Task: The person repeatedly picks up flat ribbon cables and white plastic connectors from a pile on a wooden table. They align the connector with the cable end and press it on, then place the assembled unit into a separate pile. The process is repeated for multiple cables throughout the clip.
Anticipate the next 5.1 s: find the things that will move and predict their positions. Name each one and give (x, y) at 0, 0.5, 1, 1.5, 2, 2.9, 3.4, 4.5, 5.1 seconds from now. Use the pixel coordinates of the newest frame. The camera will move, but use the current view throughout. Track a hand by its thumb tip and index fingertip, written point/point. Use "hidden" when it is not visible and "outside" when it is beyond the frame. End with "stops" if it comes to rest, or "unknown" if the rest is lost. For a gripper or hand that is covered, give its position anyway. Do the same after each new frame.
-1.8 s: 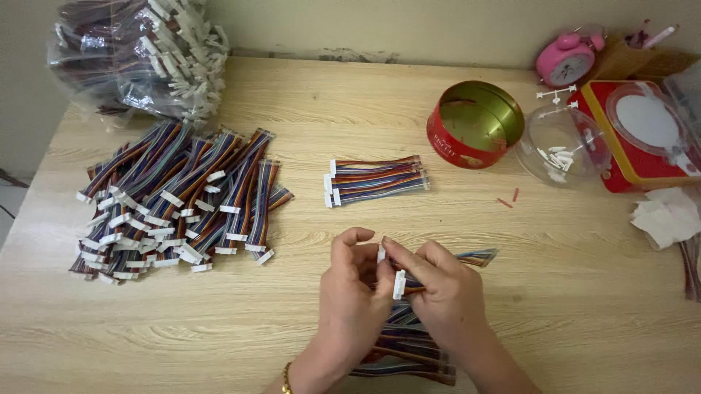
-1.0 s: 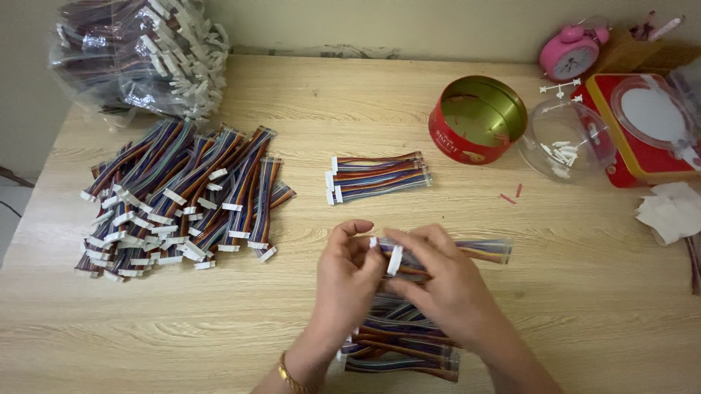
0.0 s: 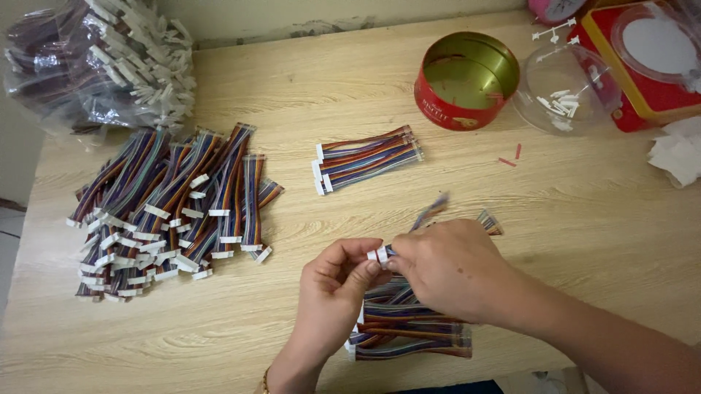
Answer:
small bunch of ribbon cables with white connectors: (416, 247) (423, 240) (542, 165) (519, 160) (500, 186) (404, 261) (409, 261) (411, 278) (413, 275)
multicolored ribbon cable with white connector: (414, 230) (401, 227) (390, 222) stops
multicolored ribbon cable with white connector: (375, 172) (375, 172) (375, 172) (370, 166) (381, 161) (396, 221) (429, 231) (456, 237) (454, 236)
small red plastic strip: (507, 162) (507, 162) (507, 162) (490, 170) (467, 181) hidden hidden hidden hidden
left hand: (374, 262)/(379, 246) (361, 252)/(364, 231) (336, 204)/(329, 173) (335, 190)/(329, 169) (330, 190)/(338, 185) (371, 243)/(376, 225) (376, 244)/(367, 217) (381, 252)/(364, 230) (381, 249)/(362, 223)
right hand: (393, 263)/(410, 264) (401, 253)/(417, 262) (527, 169)/(537, 164) (500, 166)/(515, 165) (470, 189)/(464, 169) (397, 262)/(373, 210) (397, 275)/(379, 229) (403, 269)/(380, 239) (407, 271)/(382, 234)

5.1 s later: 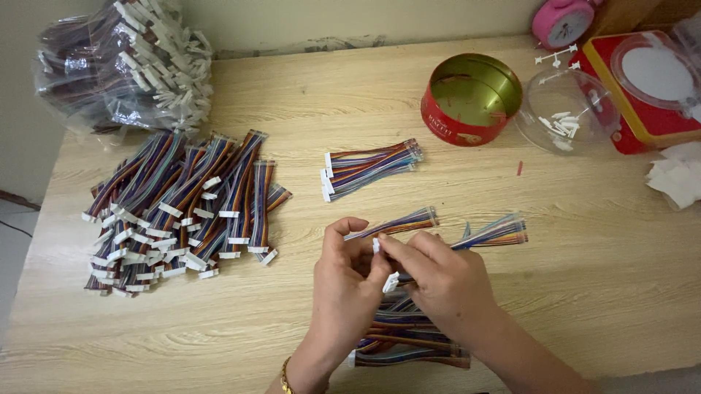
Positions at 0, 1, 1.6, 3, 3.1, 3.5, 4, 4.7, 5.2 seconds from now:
small bunch of ribbon cables with white connectors: (414, 277) (415, 267) (424, 259) (420, 256) (422, 256) (420, 255) (425, 261) (421, 260) (425, 251)
multicolored ribbon cable with white connector: (455, 242) (444, 238) (443, 238) (415, 227) (417, 228) (417, 231) (417, 236) (416, 236) (423, 231)
left hand: (384, 252)/(365, 226) (379, 246)/(372, 227) (376, 245)/(383, 232) (378, 253)/(379, 240) (378, 252)/(380, 240) (377, 254)/(379, 240) (387, 265)/(388, 252) (377, 259)/(383, 251) (378, 244)/(385, 238)
right hand: (408, 273)/(385, 237) (402, 277)/(381, 237) (395, 271)/(390, 234) (400, 256)/(417, 261) (400, 261)/(416, 262) (399, 257)/(410, 260) (404, 267)/(419, 271) (400, 264)/(418, 270) (405, 251)/(420, 256)

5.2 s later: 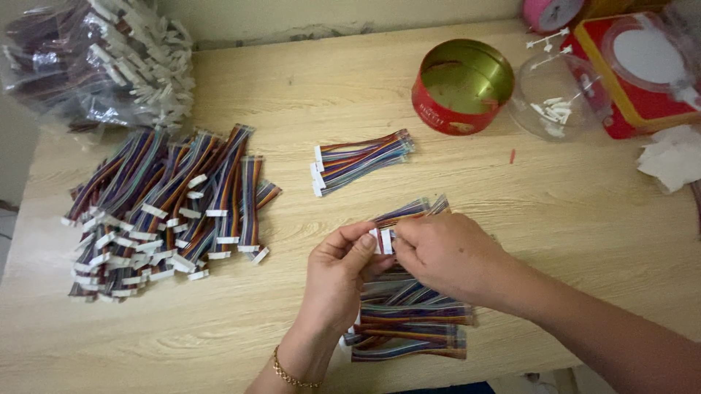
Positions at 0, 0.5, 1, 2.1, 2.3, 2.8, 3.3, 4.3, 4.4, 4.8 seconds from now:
small bunch of ribbon cables with white connectors: (416, 242) (412, 241) (407, 243) (405, 247) (412, 235) (418, 230) (397, 253) (523, 148) (526, 146) (511, 180)
multicolored ribbon cable with white connector: (414, 221) (404, 218) (403, 214) (404, 214) (397, 211) (379, 226) (369, 236) stops
left hand: (369, 236)/(375, 229) (366, 237)/(372, 229) (358, 230)/(363, 221) (362, 237)/(365, 227) (347, 229)/(351, 216) (335, 254)/(328, 238) (381, 256)/(386, 251) (326, 188)/(308, 178) (325, 188)/(307, 179) (377, 207)/(366, 193)
right hand: (396, 243)/(411, 247) (389, 242)/(405, 250) (388, 245)/(398, 243) (387, 252)/(400, 256) (395, 239)/(408, 244) (404, 236)/(415, 243) (405, 258)/(401, 263) (512, 151)/(524, 160) (516, 148)/(530, 153) (482, 191)/(483, 190)

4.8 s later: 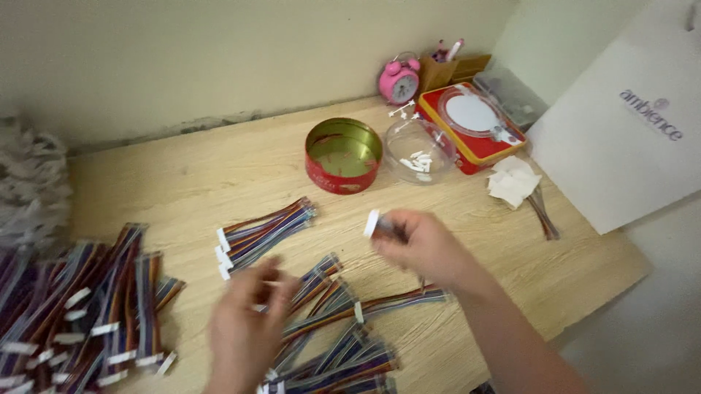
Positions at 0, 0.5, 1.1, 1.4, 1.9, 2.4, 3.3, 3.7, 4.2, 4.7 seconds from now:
small bunch of ribbon cables with white connectors: (394, 232) (382, 331) (382, 305) (317, 336) (311, 341) (330, 314) (299, 314) (305, 323) (314, 322) (318, 324)
multicolored ribbon cable with white connector: (271, 248) (271, 248) (271, 248) (271, 248) (271, 248) (268, 244) (319, 270) (344, 271) (338, 282) (326, 292)
small red plastic strip: hidden hidden hidden (266, 331) (288, 322) (308, 314) (279, 291) hidden hidden hidden
left hand: (288, 282)/(277, 270) (278, 345)/(286, 348) (220, 347)/(231, 344) (243, 330)/(257, 332) (266, 344)/(277, 349) (237, 269)/(222, 251) (240, 292)/(258, 294) (261, 316)/(270, 299) (276, 324)/(264, 302) (278, 329)/(262, 316)
right hand: (374, 247)/(376, 245) (365, 348)/(358, 325) (378, 315)/(371, 303) (317, 351)/(273, 323) (286, 369)/(268, 338) (317, 335)/(294, 300) (291, 333)/(270, 291) (298, 345)/(277, 302) (288, 341)/(278, 309) (287, 353)/(275, 318)

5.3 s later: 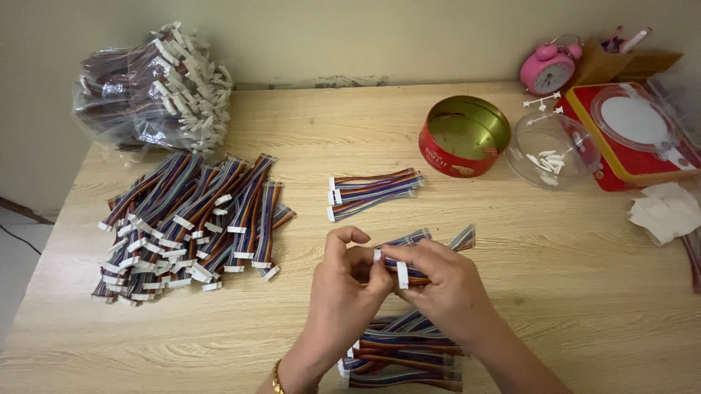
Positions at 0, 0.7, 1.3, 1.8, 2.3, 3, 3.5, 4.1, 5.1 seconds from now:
multicolored ribbon cable with white connector: (433, 252) (432, 252) (436, 250) (438, 250) (437, 250) (425, 250) (422, 252) (422, 255) (417, 259)
small red plastic strip: hidden hidden hidden (387, 255) (386, 256) (390, 265) (394, 271) (391, 282) (389, 275)
left hand: (384, 262)/(366, 241) (382, 264)/(362, 249) (382, 258)/(372, 243) (380, 261)/(385, 247) (380, 259)/(385, 249) (381, 258)/(382, 247) (389, 279)/(391, 266) (381, 276)/(391, 273) (374, 266)/(384, 269)
right hand: (390, 287)/(384, 247) (390, 285)/(384, 248) (395, 283)/(388, 245) (391, 283)/(389, 244) (400, 286)/(387, 243) (401, 273)/(420, 279) (405, 279)/(425, 281) (401, 285)/(421, 288) (400, 279)/(425, 285)

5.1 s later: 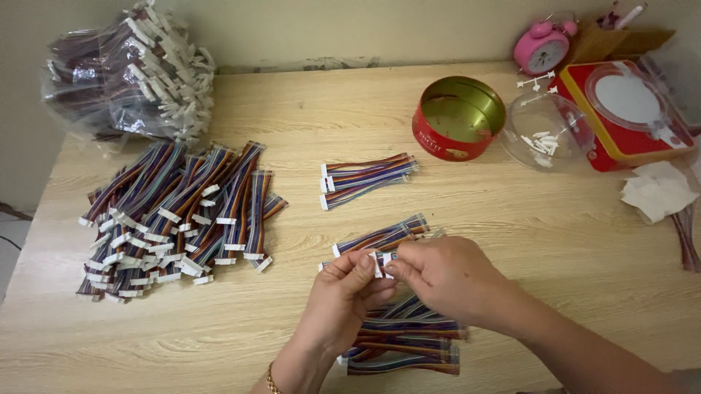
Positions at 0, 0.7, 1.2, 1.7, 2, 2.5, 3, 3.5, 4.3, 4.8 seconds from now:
small bunch of ribbon cables with white connectors: (414, 264) (487, 202) (515, 138) (443, 139) (443, 132) (514, 164) (534, 215) (448, 258) (431, 281) (416, 288)
multicolored ribbon cable with white connector: (409, 247) (385, 260) (385, 260) (385, 260) (385, 260) hidden hidden hidden hidden hidden
multicolored ribbon cable with white connector: (367, 190) (367, 190) (370, 202) (371, 233) (378, 231) (390, 228) (391, 238) (403, 226) (402, 229) (398, 235)
left hand: (365, 256)/(376, 259) (324, 220)/(311, 206) (327, 214)/(316, 209) (330, 246)/(318, 242) (337, 248)/(326, 242) (343, 242)/(333, 237) (345, 252)/(340, 243) (348, 247)/(350, 235) (346, 250)/(349, 239) (345, 252)/(348, 238)
right hand: (392, 269)/(417, 274) (471, 205)/(485, 203) (514, 143)/(510, 135) (442, 141)/(452, 137) (444, 142)/(449, 134) (505, 175)/(507, 172) (503, 190)/(503, 199) (419, 245)/(409, 234) (402, 272)/(403, 265) (389, 284)/(379, 256)

